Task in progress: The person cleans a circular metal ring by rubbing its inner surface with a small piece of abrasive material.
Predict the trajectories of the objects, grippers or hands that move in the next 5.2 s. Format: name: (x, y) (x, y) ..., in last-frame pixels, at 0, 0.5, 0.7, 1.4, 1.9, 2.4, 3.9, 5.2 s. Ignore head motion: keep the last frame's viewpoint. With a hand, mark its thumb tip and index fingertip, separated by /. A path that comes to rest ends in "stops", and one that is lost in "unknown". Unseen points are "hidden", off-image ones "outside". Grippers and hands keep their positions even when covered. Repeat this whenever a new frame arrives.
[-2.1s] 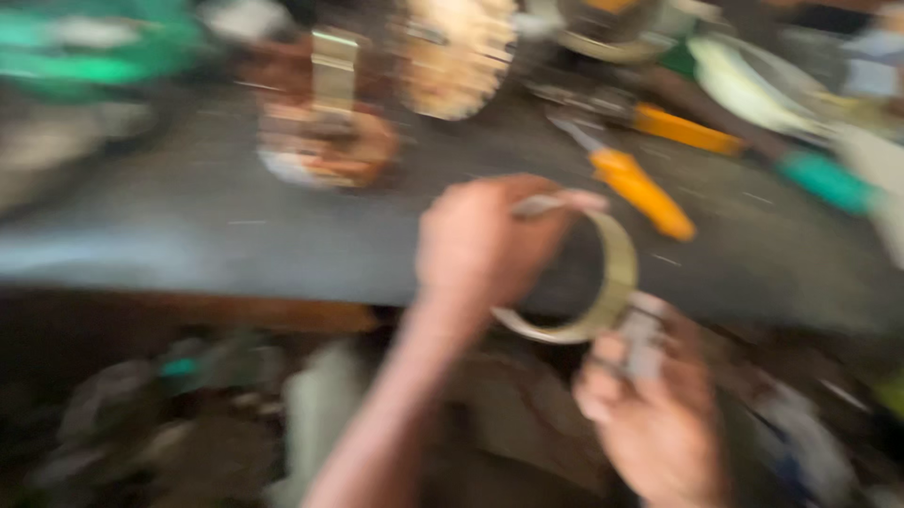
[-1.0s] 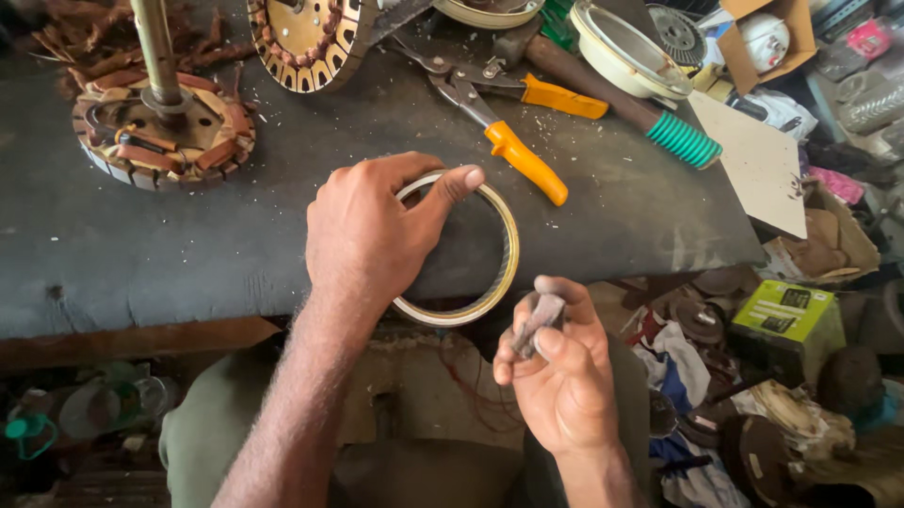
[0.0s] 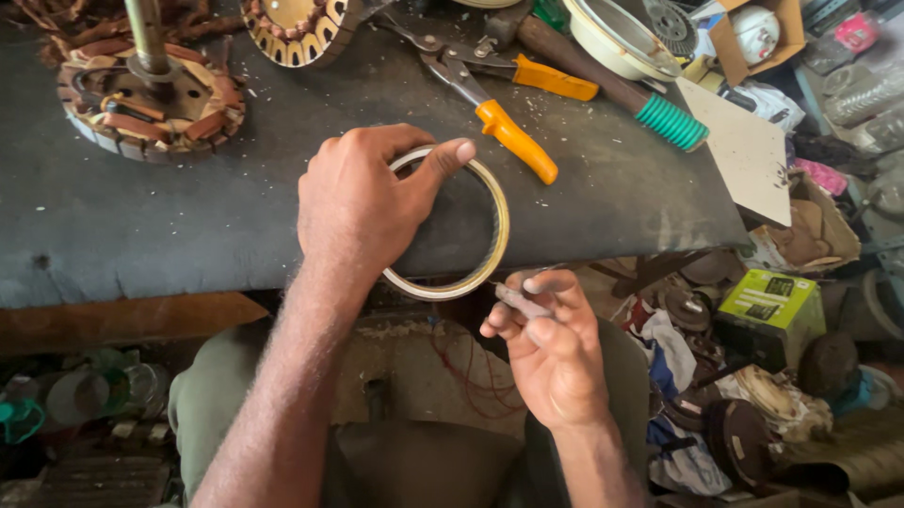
small folded piece of sandpaper: (523, 303) (503, 307) (502, 312) (511, 301) (516, 293) (502, 285) (511, 279) (490, 290)
right hand: (536, 322)/(538, 289) (534, 338)/(542, 318) (526, 333)/(535, 306) (520, 311)/(533, 282) (523, 307)/(534, 284) (503, 297)/(488, 279) (492, 308)/(483, 288) (493, 300)/(479, 283)

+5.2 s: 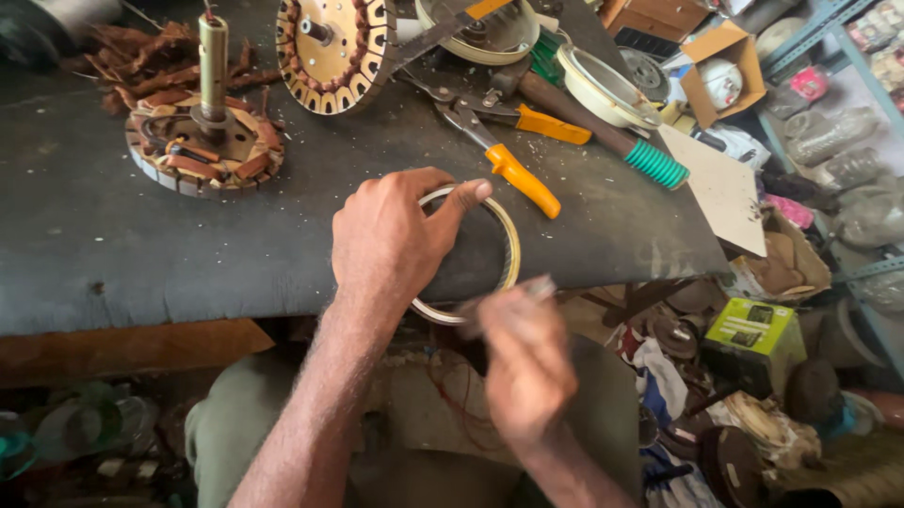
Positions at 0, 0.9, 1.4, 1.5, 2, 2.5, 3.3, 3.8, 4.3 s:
small folded piece of sandpaper: (506, 303) (489, 311) (496, 304) (500, 303) (482, 306) (529, 265) (515, 279) (516, 284) (482, 312)
left hand: (487, 188)/(446, 190) (469, 174)/(436, 179) stops
right hand: (508, 313)/(497, 297) (497, 312)/(491, 299) (483, 318)/(475, 309) (503, 307)/(492, 295) (485, 302)/(480, 297) (501, 292)/(500, 278) (491, 302)/(479, 293) (519, 293)/(505, 284) (491, 316)/(477, 310)

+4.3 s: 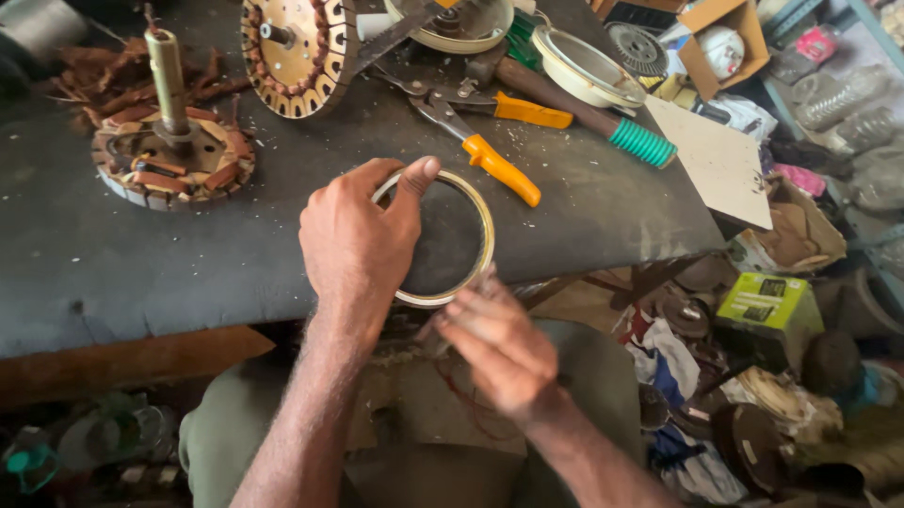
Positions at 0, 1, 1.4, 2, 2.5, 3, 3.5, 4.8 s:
metal rotor ring: (428, 237) (432, 251) (432, 261) stops
small folded piece of sandpaper: (458, 308) (471, 303) (489, 302) (502, 280) (498, 293) (495, 300) (490, 303) (470, 341)
left hand: (433, 162)/(403, 173) (450, 181)/(424, 187) (464, 202)/(432, 193) stops
right hand: (468, 311)/(452, 305) (471, 313)/(460, 306) (496, 309)/(478, 301) (499, 296)/(484, 288) (504, 295)/(493, 287) (508, 298)/(488, 294) (495, 302)/(480, 300) (483, 341)/(465, 335)

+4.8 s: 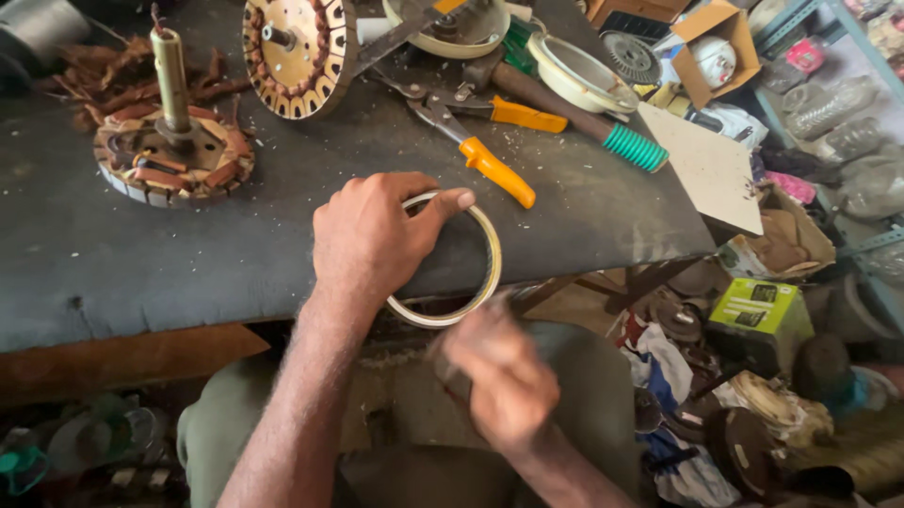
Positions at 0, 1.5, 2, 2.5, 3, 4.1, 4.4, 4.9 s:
metal rotor ring: (436, 257) (435, 254) (435, 254) (435, 254) (432, 236) (430, 243) (433, 243) (431, 235)
small folded piece of sandpaper: (469, 336) (549, 288) (569, 297) (672, 230) (569, 248) (494, 296) (501, 279) (497, 281)
left hand: (470, 198)/(434, 194) (240, 124)/(274, 112) (271, 153)/(388, 117) (610, 363)/(634, 301) (395, 204)/(389, 178) (443, 179)/(416, 186) (445, 179)/(417, 187) (432, 166)/(412, 179)
right hand: (482, 336)/(465, 330) (548, 303)/(549, 288) (577, 312)/(575, 295) (685, 227)/(694, 212) (562, 245)/(575, 235) (497, 290)/(480, 287) (480, 302)/(470, 296) (484, 297)/(471, 286)

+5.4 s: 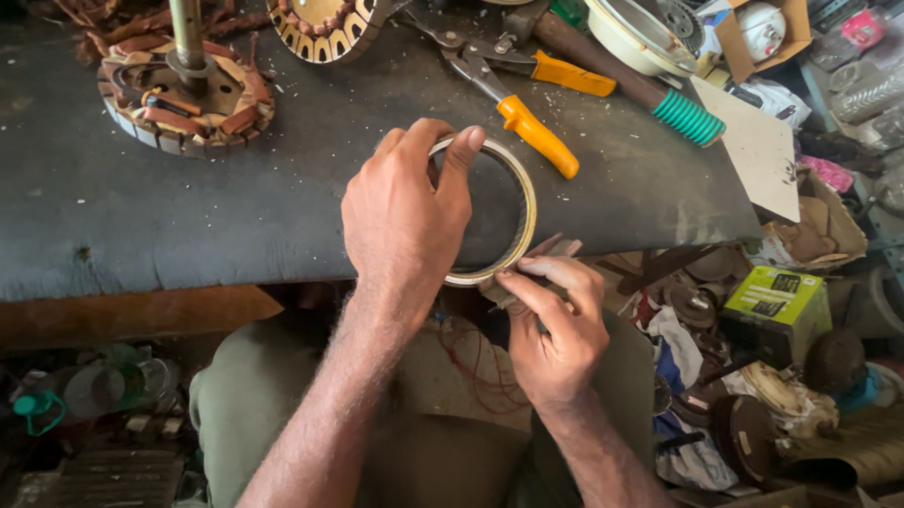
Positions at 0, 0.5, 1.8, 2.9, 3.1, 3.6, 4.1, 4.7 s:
small folded piece of sandpaper: (530, 270) (547, 246) (525, 280) (589, 267) (536, 294) (520, 305) (507, 308) (529, 295)
right hand: (519, 285)/(507, 274) (501, 278)/(497, 273) (512, 290)/(505, 291) (565, 282)/(582, 273) (512, 283)/(521, 274) (499, 292)/(504, 270) (499, 291)/(502, 271) (503, 285)/(508, 266)

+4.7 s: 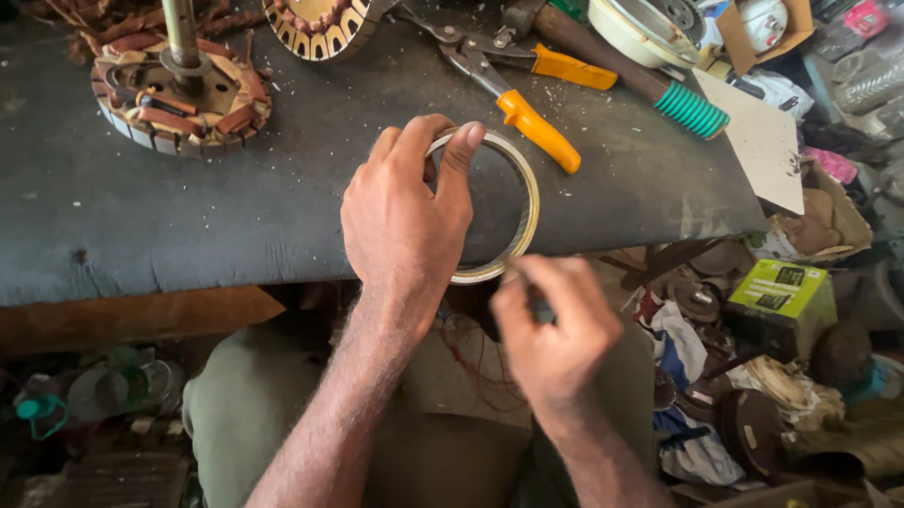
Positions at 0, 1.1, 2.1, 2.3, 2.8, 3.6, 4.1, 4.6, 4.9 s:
metal rotor ring: (466, 205) (464, 196) (457, 233) stops
small folded piece of sandpaper: (533, 294) (540, 271) (544, 261) (556, 240) (544, 248) (551, 248) (549, 253) (551, 248) (538, 257)
left hand: (476, 126)/(447, 131) (467, 118)/(439, 136) (490, 169)/(465, 164) stops
right hand: (505, 283)/(511, 264) (514, 270)/(524, 255) (534, 282)/(519, 277) (532, 276)/(518, 269) (517, 288)/(503, 281) (539, 278)/(523, 273) (521, 280)/(522, 276) (524, 284)/(510, 283) (512, 283)/(507, 283)

